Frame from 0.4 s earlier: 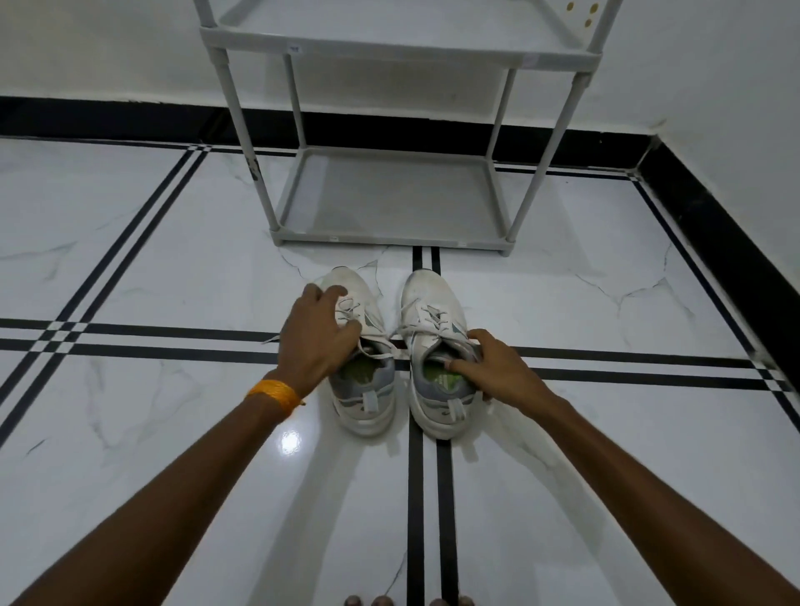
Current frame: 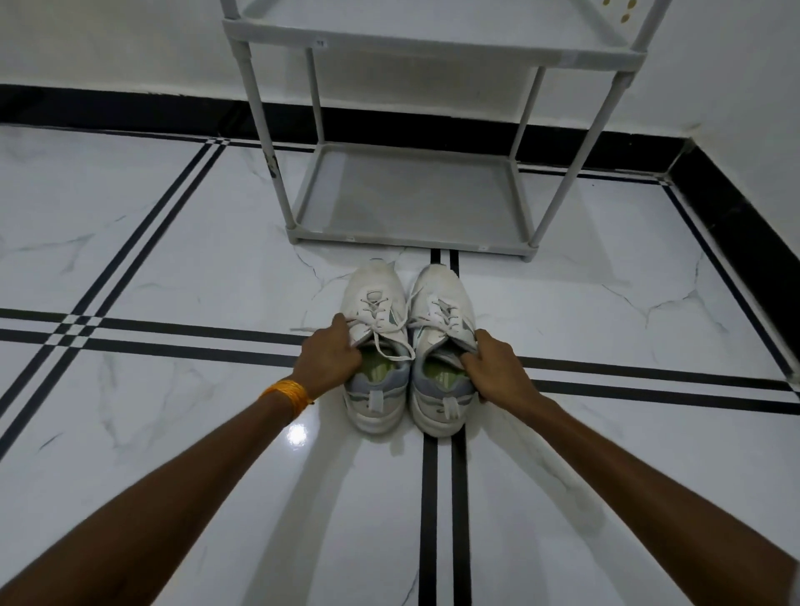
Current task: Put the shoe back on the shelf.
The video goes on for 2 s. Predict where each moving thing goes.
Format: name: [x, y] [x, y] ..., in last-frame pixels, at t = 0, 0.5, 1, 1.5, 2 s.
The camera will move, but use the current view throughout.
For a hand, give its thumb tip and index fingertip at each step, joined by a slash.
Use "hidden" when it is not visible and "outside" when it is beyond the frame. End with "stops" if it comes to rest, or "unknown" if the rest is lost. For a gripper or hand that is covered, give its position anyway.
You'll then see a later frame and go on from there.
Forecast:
white sneaker: [376, 346] [378, 274] outside outside outside
white sneaker: [441, 349] [457, 285] outside outside outside
left hand: [357, 348]/[348, 326] [353, 295]/[349, 245] outside outside outside
right hand: [465, 350]/[470, 350] [486, 310]/[482, 295] outside outside outside

